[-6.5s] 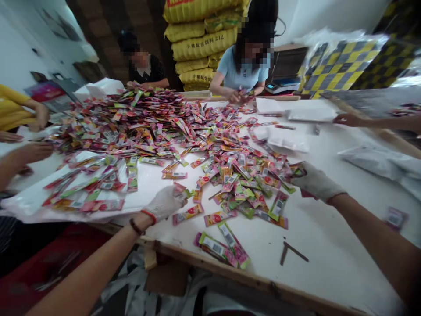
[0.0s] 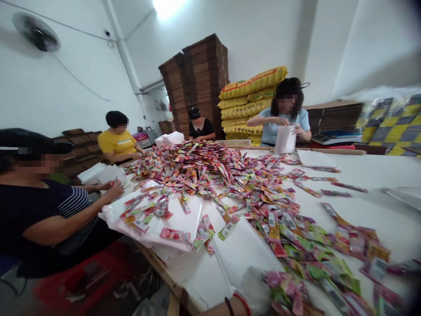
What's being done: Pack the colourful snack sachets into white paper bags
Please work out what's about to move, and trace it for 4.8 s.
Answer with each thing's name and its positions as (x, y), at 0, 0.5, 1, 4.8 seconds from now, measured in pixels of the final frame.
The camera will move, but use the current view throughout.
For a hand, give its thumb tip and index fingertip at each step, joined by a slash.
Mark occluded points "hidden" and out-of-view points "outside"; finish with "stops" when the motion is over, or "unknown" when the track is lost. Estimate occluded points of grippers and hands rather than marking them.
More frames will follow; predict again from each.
white paper bag: hidden (238, 259) (239, 254) (243, 277)
handful of colourful snack sachets: hidden hidden (284, 302) outside

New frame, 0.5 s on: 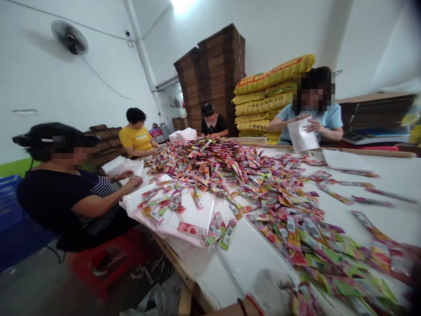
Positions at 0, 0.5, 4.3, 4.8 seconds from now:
white paper bag: (253, 261) (255, 256) (259, 281) (285, 299)
handful of colourful snack sachets: hidden (305, 315) outside hidden
left hand: (296, 297)/(301, 307) (303, 286)/(309, 296) outside (274, 267)/(275, 254)

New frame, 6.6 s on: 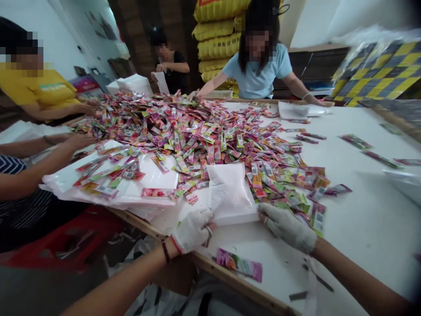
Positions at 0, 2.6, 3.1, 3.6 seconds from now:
white paper bag: (231, 193) (341, 117) stops
large bunch of colourful snack sachets: hidden (268, 129) (255, 200) (265, 178)
left hand: (215, 227)/(214, 224) (251, 119)/(254, 119) (248, 216)/(243, 186) (239, 197)/(240, 159)
right hand: (263, 214)/(259, 218) (278, 132)/(283, 116) (258, 211)/(263, 190) (302, 206)/(300, 183)

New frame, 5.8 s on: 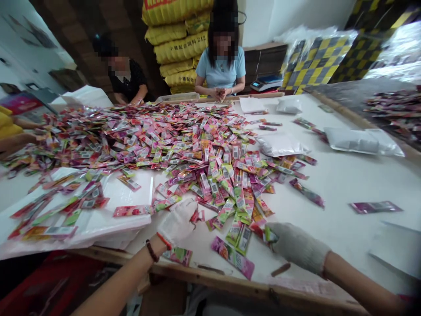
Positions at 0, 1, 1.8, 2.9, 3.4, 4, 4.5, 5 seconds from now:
handful of colourful snack sachets: hidden (247, 168) hidden (281, 175) (270, 193) (259, 185) (254, 211) (248, 211)
left hand: (192, 217)/(195, 215) (240, 149)/(236, 150) (220, 178)/(219, 176) (236, 171)/(235, 168) (233, 171)/(231, 165) (230, 192)/(231, 189) (238, 187)/(237, 185) (241, 179)/(242, 178)

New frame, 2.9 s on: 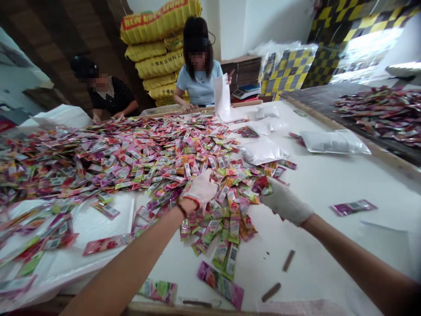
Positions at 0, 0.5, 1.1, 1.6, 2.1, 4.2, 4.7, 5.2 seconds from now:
white paper bag: hidden hidden hidden hidden hidden (91, 237) (153, 230) (200, 224)
handful of colourful snack sachets: (262, 186) (254, 204) (242, 198) (239, 228) (234, 227) (221, 249) (250, 233) (240, 239)
left hand: (217, 186)/(217, 182) (215, 186)/(214, 179) (212, 210)/(214, 205) (221, 203)/(221, 199) (224, 194)/(226, 191) (92, 263)/(97, 260) unknown
right hand: (261, 196)/(258, 192) (262, 211)/(256, 206) (245, 203)/(241, 199) (242, 233)/(235, 228) (239, 232)/(232, 226) (206, 232)/(212, 244) (235, 219)/(240, 233) (239, 252)/(243, 222)

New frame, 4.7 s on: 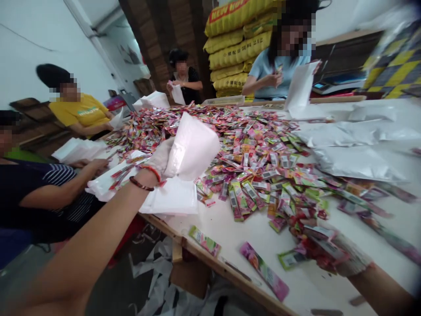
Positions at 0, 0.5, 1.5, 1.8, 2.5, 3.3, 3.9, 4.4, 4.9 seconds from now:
white paper bag: (211, 197) (250, 211) (256, 204) (252, 203) (253, 202) (251, 200) (251, 199) (257, 200) (251, 204)
handful of colourful snack sachets: (317, 241) (300, 243) (291, 244) (287, 232) (284, 231) (297, 232) hidden hidden hidden
small bunch of snack sachets: hidden hidden hidden hidden hidden hidden (346, 289) (300, 234) hidden
green and pink snack sachet: hidden hidden hidden hidden hidden hidden outside outside (379, 306)
right hand: (299, 221)/(301, 237) (298, 253)/(306, 228) (292, 244)/(294, 238) (287, 241)/(286, 229) (287, 235)/(289, 233) (291, 235)/(282, 218) (351, 296)/(357, 293) (305, 231)/(303, 241) (392, 314)/outside

